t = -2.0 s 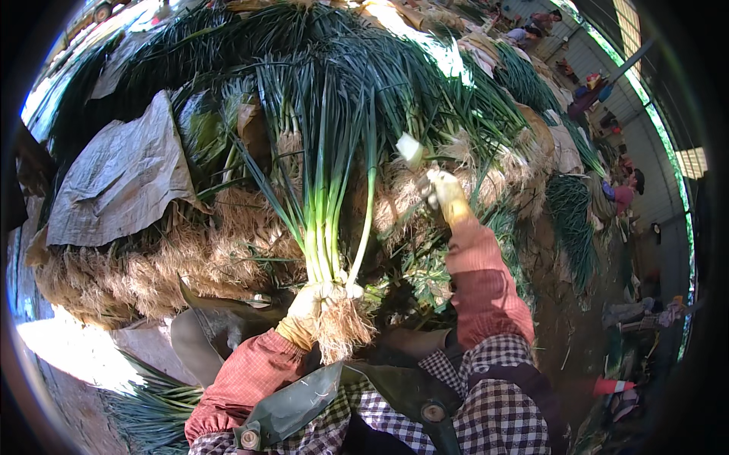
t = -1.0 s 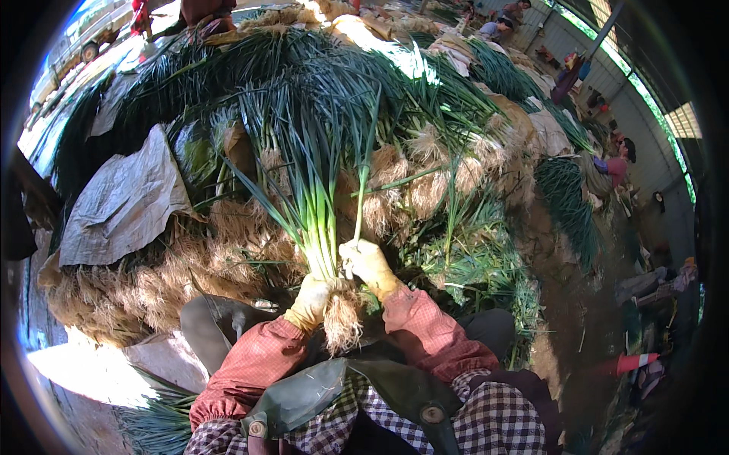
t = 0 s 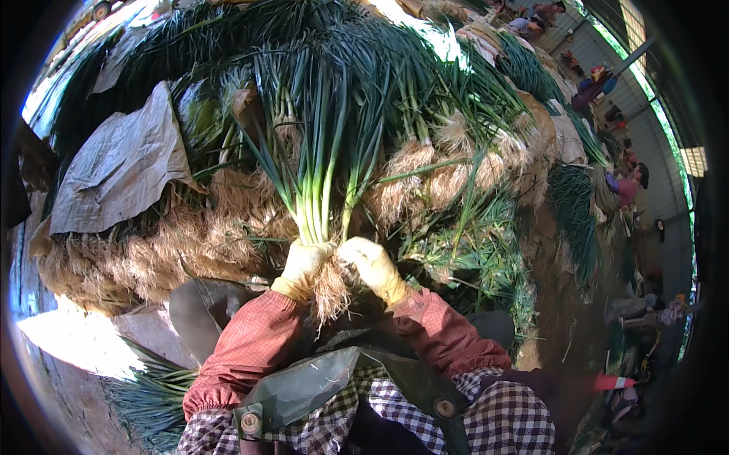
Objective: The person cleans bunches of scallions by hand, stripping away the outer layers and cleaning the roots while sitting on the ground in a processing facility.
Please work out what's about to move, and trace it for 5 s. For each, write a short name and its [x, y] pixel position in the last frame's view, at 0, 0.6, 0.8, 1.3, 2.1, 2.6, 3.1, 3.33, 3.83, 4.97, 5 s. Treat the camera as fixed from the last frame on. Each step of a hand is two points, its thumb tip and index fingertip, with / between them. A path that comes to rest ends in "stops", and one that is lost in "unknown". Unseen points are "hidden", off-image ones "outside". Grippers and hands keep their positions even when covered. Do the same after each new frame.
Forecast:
large bunch of scallions: [318, 188] [331, 195] [339, 203] [321, 198] [337, 202] [325, 203] [332, 204] [327, 207] [334, 205] stops
left hand: [332, 246]/[330, 238] [339, 247]/[334, 234] [360, 259]/[360, 242] [332, 247]/[332, 235] [351, 254]/[355, 242] [337, 258]/[338, 248] [338, 264]/[345, 250] [340, 268]/[342, 252] [344, 260]/[345, 245] [340, 262]/[348, 251] [340, 262]/[348, 251]
right hand: [344, 252]/[343, 250] [364, 235]/[364, 237] [377, 215]/[373, 215] [375, 233]/[378, 236] [417, 213]/[411, 220] [370, 248]/[369, 249] [378, 218]/[374, 223] [361, 198]/[357, 200] [359, 272]/[351, 273] [464, 211]/[457, 204] [446, 215]/[441, 208]

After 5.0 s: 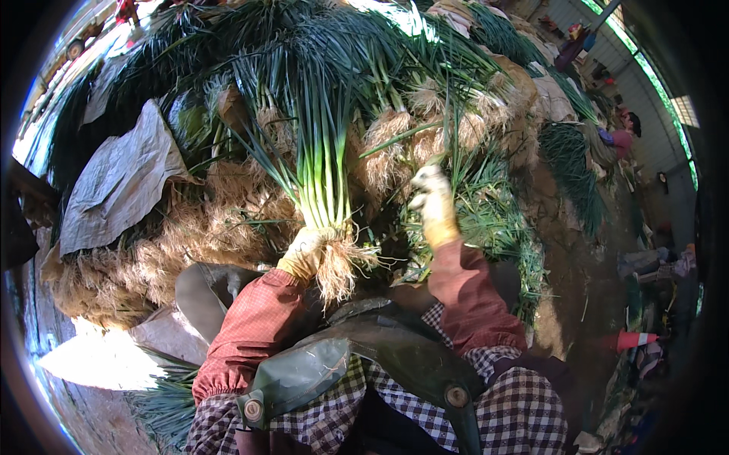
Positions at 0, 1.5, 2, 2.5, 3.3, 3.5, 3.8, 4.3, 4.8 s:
large bunch of scallions: [322, 182] [318, 172] [303, 178] [301, 160] [317, 170] [315, 168] [316, 158] [321, 169] [324, 176]
left hand: [335, 231]/[343, 221] [336, 235]/[342, 228] [327, 228]/[330, 219] [317, 213]/[323, 203] [335, 225]/[335, 213] [333, 221]/[328, 199] [327, 204]/[332, 194] [349, 217]/[347, 203] [352, 227]/[350, 214]
right hand: [429, 171]/[424, 167] [343, 207]/[339, 208] [326, 204]/[328, 210] [371, 151]/[376, 156] [345, 186]/[339, 191] [336, 186]/[331, 200] [332, 176]/[334, 180] [339, 184]/[345, 190] [346, 178]/[348, 183]

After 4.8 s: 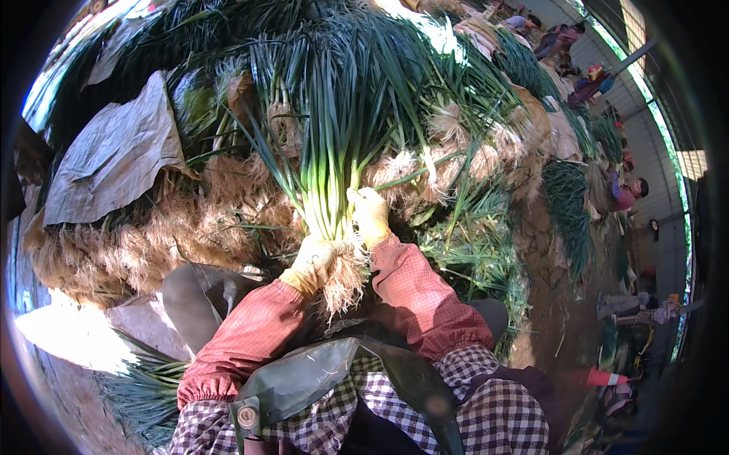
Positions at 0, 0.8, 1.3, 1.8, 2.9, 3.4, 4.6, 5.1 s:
large bunch of scallions: [327, 188] [333, 188] [322, 187] [322, 191] [332, 189] [302, 183] [311, 185] [313, 185]
left hand: [349, 246]/[348, 232] [339, 237]/[350, 227] [327, 238]/[334, 227] [333, 246]/[340, 233] [335, 229]/[342, 219] [320, 247]/[324, 223] [324, 239]/[340, 225] [322, 236]/[338, 225]
right hand: [349, 192]/[350, 198] [382, 203]/[380, 180] [355, 275]/[350, 265] [345, 227]/[343, 224] [364, 252]/[354, 254] [354, 202]/[350, 190] [382, 185]/[380, 189] [353, 217]/[344, 211]

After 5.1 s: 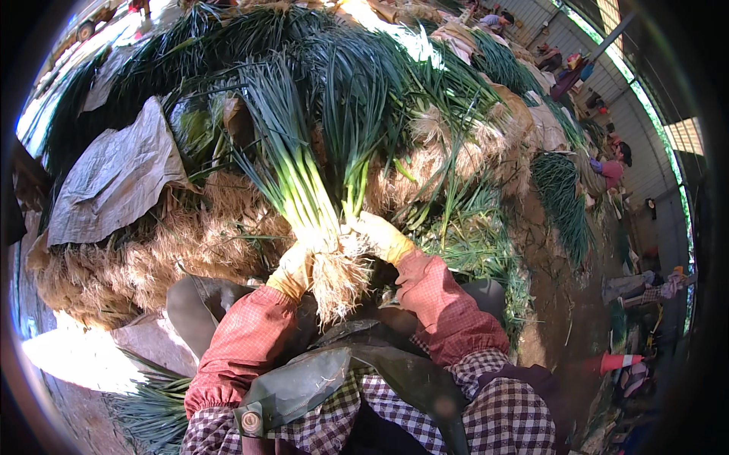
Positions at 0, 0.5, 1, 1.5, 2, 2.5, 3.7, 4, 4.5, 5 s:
large bunch of scallions: [310, 193] [280, 194] [293, 210] [298, 203] [304, 216] [295, 225] [278, 215] [288, 220] [272, 231] [253, 202]
left hand: [322, 239]/[336, 229] [285, 234]/[301, 221] [308, 268]/[319, 255] [310, 262]/[328, 241] [319, 277]/[335, 263] [307, 292]/[319, 277] [288, 282]/[309, 261] [308, 286]/[328, 266] [290, 307]/[303, 292] [281, 298]/[303, 281]
right hand: [350, 221]/[341, 216] [380, 214]/[374, 215] [331, 238]/[334, 234] [343, 271]/[335, 252] [347, 256]/[345, 255] [367, 198]/[358, 180] [320, 254]/[308, 237] [331, 247]/[323, 249] [296, 223]/[283, 222] [414, 83]/[392, 106]

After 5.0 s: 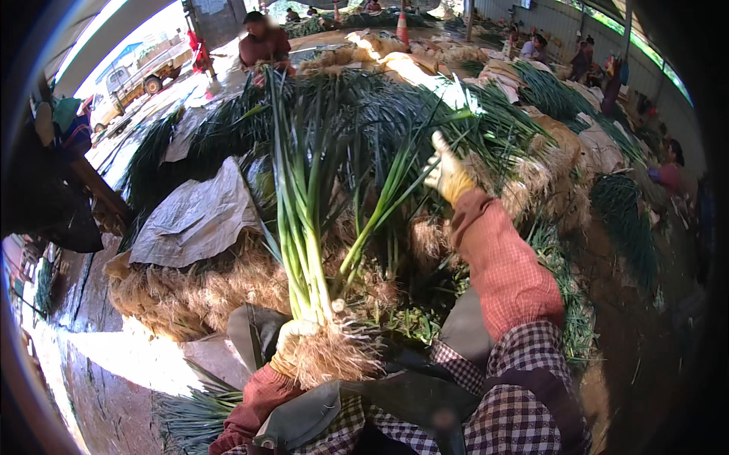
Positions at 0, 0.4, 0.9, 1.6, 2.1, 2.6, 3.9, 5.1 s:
large bunch of scallions: [305, 245] [374, 213] [476, 195] [451, 209] [408, 218] [301, 238] [237, 424] hidden
left hand: [323, 319]/[345, 308] [395, 268]/[416, 269] [418, 233]/[444, 250] [352, 240]/[335, 206] [345, 287]/[349, 266] [233, 277]/[235, 254] [255, 418]/[251, 436] [254, 268]/[262, 262]
right hand: [437, 133]/[428, 156] [379, 224]/[347, 229] [475, 181]/[466, 171] [454, 194]/[447, 192] [470, 189]/[463, 186] [536, 234]/[530, 237] [415, 257]/[418, 258] [394, 258]/[396, 258]

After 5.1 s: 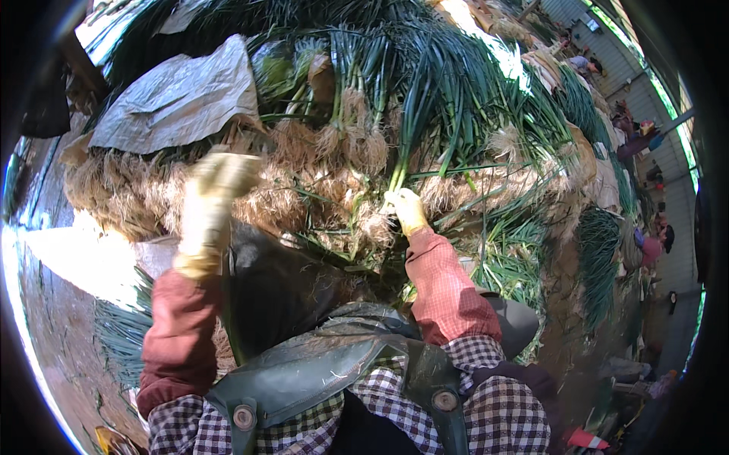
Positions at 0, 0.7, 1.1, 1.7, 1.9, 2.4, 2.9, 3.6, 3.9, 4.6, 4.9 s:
small bunch of scallions: [402, 162] [415, 167] [409, 173] [395, 156] [389, 142] [389, 151] [371, 146] [390, 171] [398, 173] [388, 159] [397, 158]
left hand: [238, 168]/[249, 162] [399, 231]/[404, 241] [390, 231]/[389, 237] [397, 208]/[399, 216] [391, 196]/[387, 210] [383, 202]/[375, 219] [384, 200]/[385, 203] [392, 211]/[387, 214] [391, 223]/[387, 217] [381, 198]/[376, 199] [385, 211]/[377, 205]
right hand: [391, 194]/[392, 195] [419, 182]/[400, 184] [378, 258]/[371, 257] [404, 191]/[402, 189] [452, 158]/[462, 154] [434, 264]/[434, 261] [446, 150]/[447, 147] [385, 233]/[378, 228] [380, 235]/[369, 237] [381, 234]/[384, 240] [386, 194]/[391, 195]

